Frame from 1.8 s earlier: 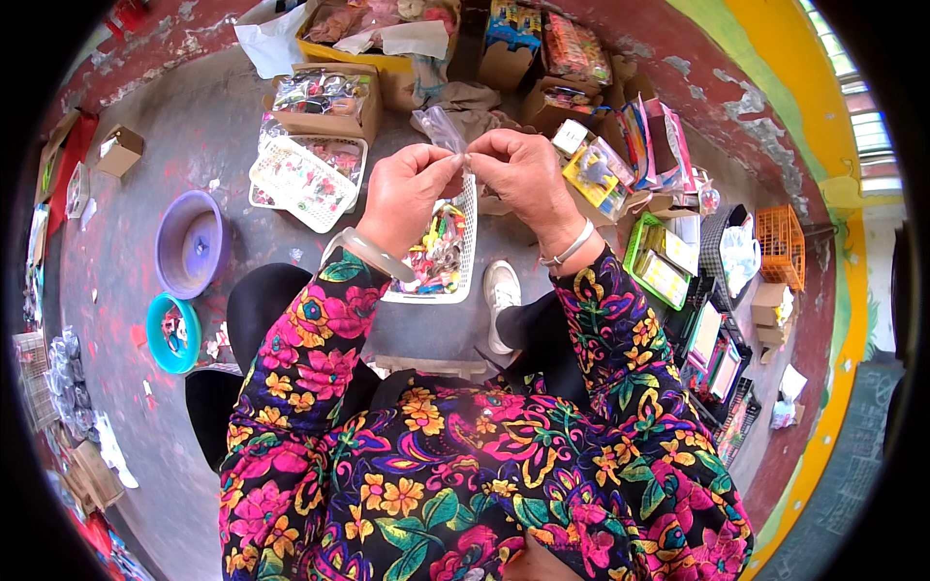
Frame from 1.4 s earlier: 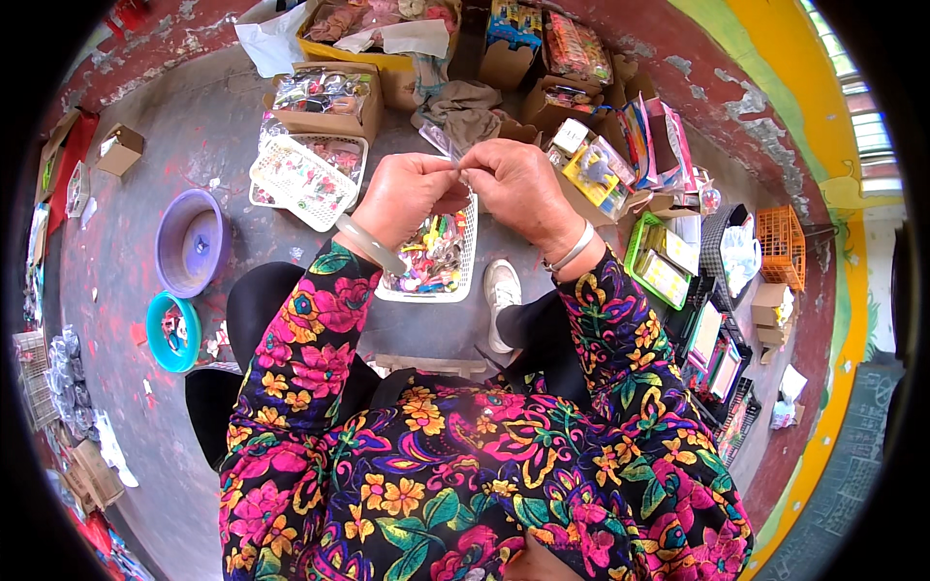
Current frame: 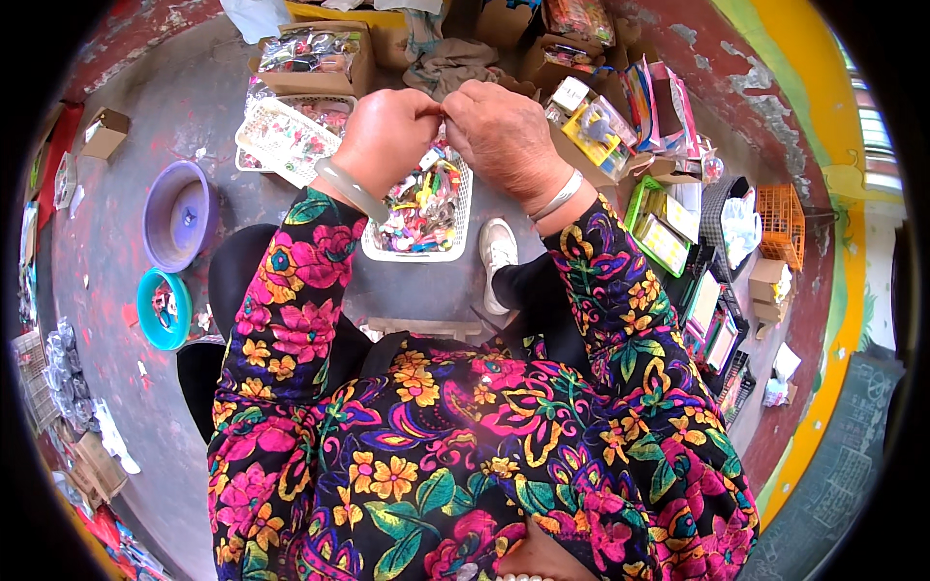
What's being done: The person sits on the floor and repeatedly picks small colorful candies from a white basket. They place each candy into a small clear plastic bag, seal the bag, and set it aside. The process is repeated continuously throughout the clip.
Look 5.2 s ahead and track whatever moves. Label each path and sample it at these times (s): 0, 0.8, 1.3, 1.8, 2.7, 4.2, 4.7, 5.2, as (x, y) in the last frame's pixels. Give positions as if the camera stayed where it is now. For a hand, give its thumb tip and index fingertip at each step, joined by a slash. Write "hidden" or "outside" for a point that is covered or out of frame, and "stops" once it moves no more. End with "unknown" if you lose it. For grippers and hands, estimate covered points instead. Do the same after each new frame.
small clear plastic bag: (442, 128) (443, 113) (413, 80) (429, 77) (429, 134) (432, 129) (430, 131) (429, 141)
small dark wrapped candy: hidden hidden hidden hidden (453, 101) (436, 120) (435, 122) (434, 128)
left hand: (436, 115)/(430, 109) (431, 105)/(431, 95) (400, 85)/(395, 80) (413, 87)/(408, 81) (409, 126)/(407, 127) (408, 114)/(407, 112) (412, 115)/(410, 111) (413, 122)/(420, 120)
right hand: (452, 117)/(460, 116) (445, 112)/(455, 116) (452, 183)/(444, 180) (445, 195)/(444, 194) (479, 86)/(473, 89) (457, 109)/(442, 95) (451, 112)/(441, 103) (444, 130)/(435, 110)

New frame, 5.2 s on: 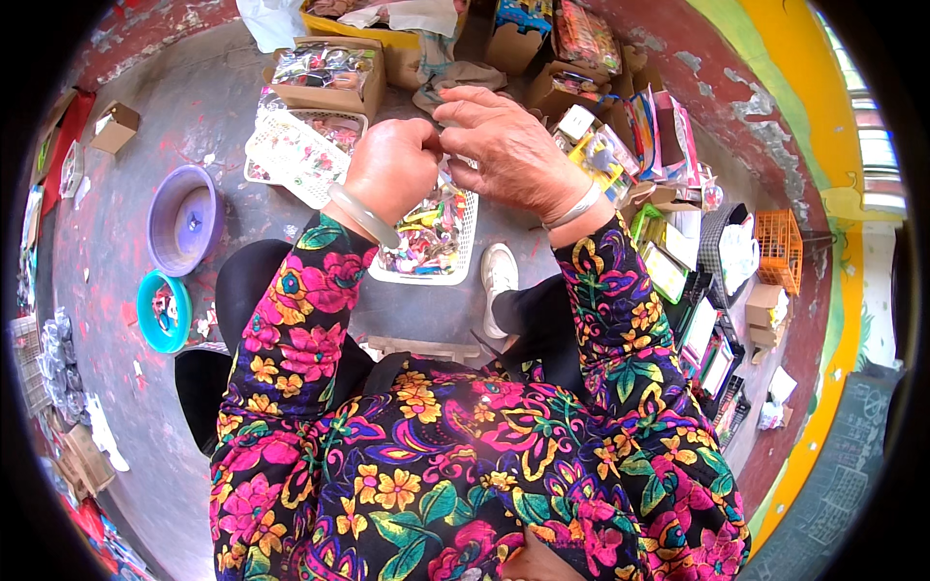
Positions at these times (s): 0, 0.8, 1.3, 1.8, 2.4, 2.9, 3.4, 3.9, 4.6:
small clear plastic bag: (443, 168) (448, 157) (460, 165) (458, 164) (462, 143) (461, 135) (462, 146) (452, 142) (454, 129)
small dark wrapped candy: (449, 157) (447, 166) (462, 170) (465, 168) (471, 150) (467, 150) (469, 154) (459, 152) (457, 143)
left hand: (428, 149)/(435, 146) (431, 142)/(430, 137) (447, 145)/(446, 142) (449, 156)/(452, 154) (442, 113)/(451, 123) (441, 129)/(445, 130) (449, 129)/(457, 133) (431, 117)/(441, 125) (423, 113)/(436, 117)
right hand: (458, 159)/(451, 139) (461, 148)/(452, 134) (469, 143)/(469, 139) (465, 147)/(465, 145) (490, 110)/(483, 116) (480, 116)/(471, 119) (475, 126)/(472, 130) (475, 112)/(467, 122) (478, 106)/(475, 116)

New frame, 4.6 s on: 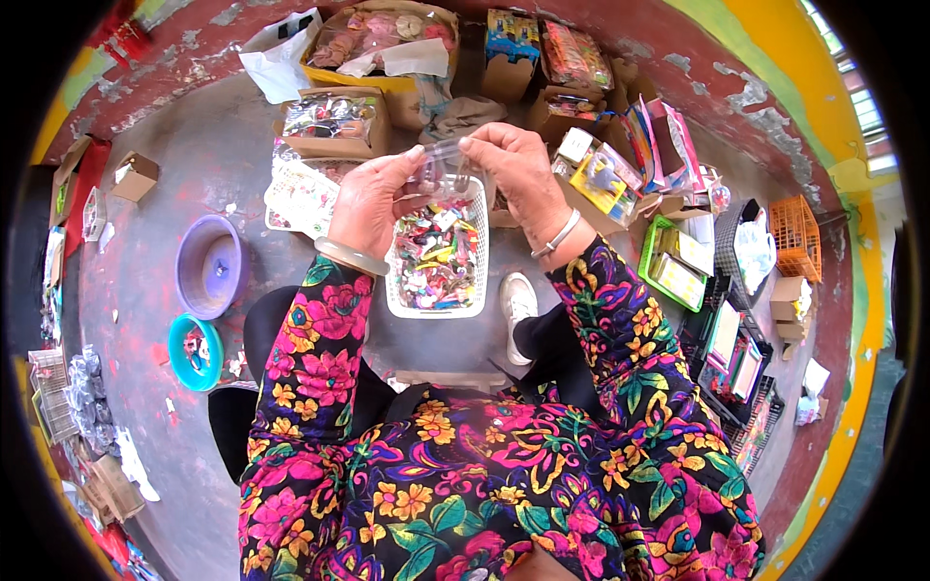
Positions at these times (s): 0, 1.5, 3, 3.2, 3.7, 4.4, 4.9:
left hand: (412, 159)/(426, 160) (281, 131)/(295, 139) (363, 170)/(370, 183) (368, 173)/(374, 186) (371, 174)/(378, 184) (388, 174)/(397, 187) (436, 175)/(450, 174)
right hand: (462, 146)/(461, 155) (643, 242)/(631, 242) (530, 344)/(534, 341) (538, 339)/(537, 341) (539, 342)/(539, 341) (582, 350)/(584, 350) (553, 190)/(534, 188)

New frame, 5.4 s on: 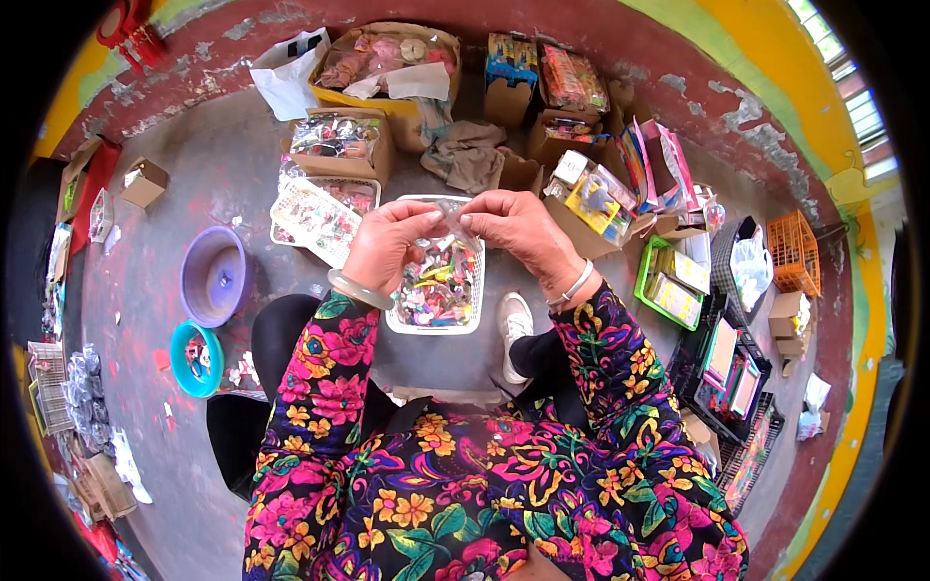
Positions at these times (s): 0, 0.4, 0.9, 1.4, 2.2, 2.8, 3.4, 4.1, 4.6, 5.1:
small clear plastic bag: (453, 219) (479, 258) (480, 268) (472, 253) (471, 267) (476, 267) (460, 248) (453, 243) (450, 215) (446, 185)
left hand: (430, 214)/(436, 212) (453, 232)/(461, 231) (454, 237)/(453, 235) (452, 233)/(451, 229) (464, 254)/(470, 251) (455, 245)/(462, 243) (462, 242)/(465, 231) (440, 241)/(445, 240) (440, 234)/(445, 228) (414, 205)/(421, 202)
right hand: (466, 221)/(462, 223) (484, 236)/(480, 240) (479, 239)/(475, 245) (477, 239)/(476, 246) (486, 262)/(484, 258) (484, 256)/(481, 260) (476, 240)/(471, 238) (457, 247)/(459, 244) (456, 241)/(459, 239) (484, 191)/(498, 160)

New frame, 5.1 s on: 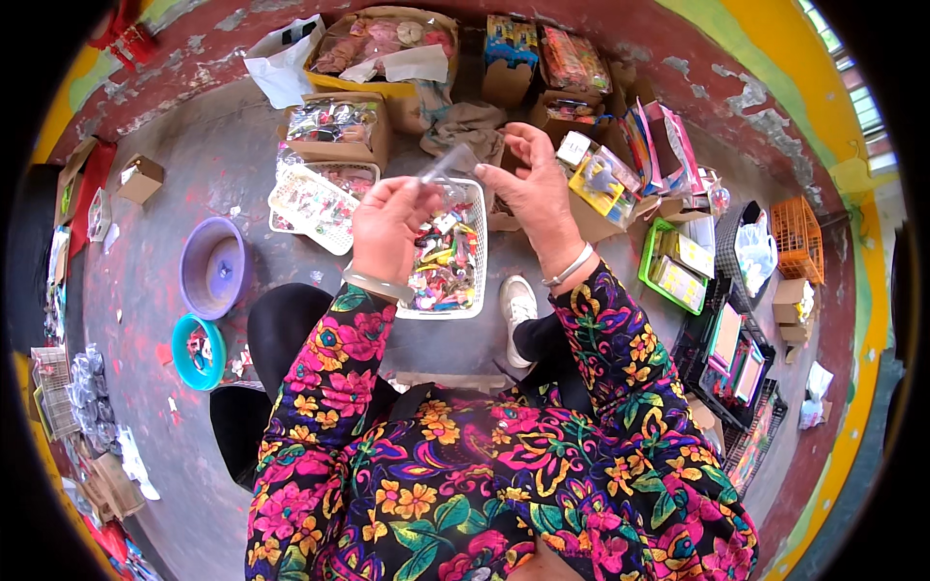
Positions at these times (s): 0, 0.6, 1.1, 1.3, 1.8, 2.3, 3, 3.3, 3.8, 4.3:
small clear plastic bag: (445, 166) (462, 159) (456, 173) (452, 180) (442, 175) (439, 187) (429, 162) (409, 152) (368, 124) (396, 124)
left hand: (413, 186)/(419, 184) (435, 196)/(445, 189) (441, 203)/(450, 200) (439, 203)/(447, 205) (445, 208)/(448, 214) (448, 220)/(445, 223) (433, 191)/(436, 200) (422, 176)/(417, 180) (362, 139)/(367, 133) (383, 144)/(382, 139)
right hand: (483, 171)/(497, 140) (476, 178)/(470, 178) (472, 188)/(471, 191) (466, 191)/(469, 188) (464, 211)/(462, 204) (463, 216)/(465, 218) (447, 196)/(456, 200) (441, 179)/(447, 181) (448, 240)/(442, 239) (450, 273)/(447, 270)

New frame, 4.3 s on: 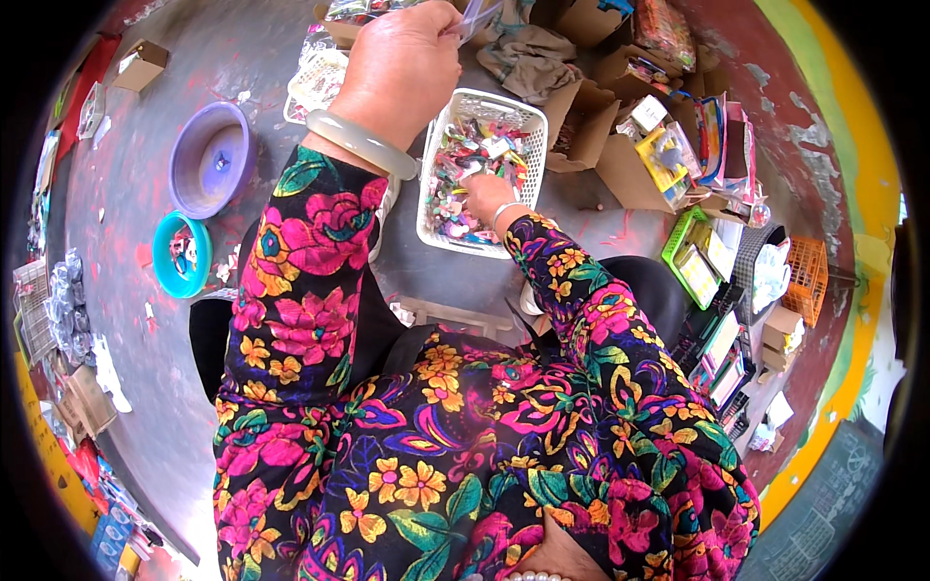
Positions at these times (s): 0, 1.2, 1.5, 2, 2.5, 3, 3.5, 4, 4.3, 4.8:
small clear plastic bag: (481, 16) (500, 61) (508, 111) (513, 130) (511, 122) (506, 120) (512, 118) (518, 118) (528, 114) (531, 121)
small colorful wrapped candy: hidden (555, 91) (520, 102) (516, 116) (513, 129) (509, 124) (514, 125) (513, 126) (518, 127) (523, 128)
left hand: (459, 34)/(456, 28) (464, 78)/(465, 76) (482, 111)/(486, 101) (501, 119)/(511, 109) (496, 104)/(508, 90) (497, 95)/(500, 79) (508, 89)/(510, 74) (514, 86)/(521, 71) (536, 100)/(532, 96) (533, 98)/(534, 99)
right hand: (473, 196)/(469, 192) (570, 98)/(559, 96) (554, 119)/(549, 109) (538, 124)/(526, 118) (532, 125)/(530, 119) (531, 116)/(526, 101) (536, 122)/(532, 109) (536, 111)/(534, 100) (551, 102)/(545, 100) (549, 102)/(546, 102)

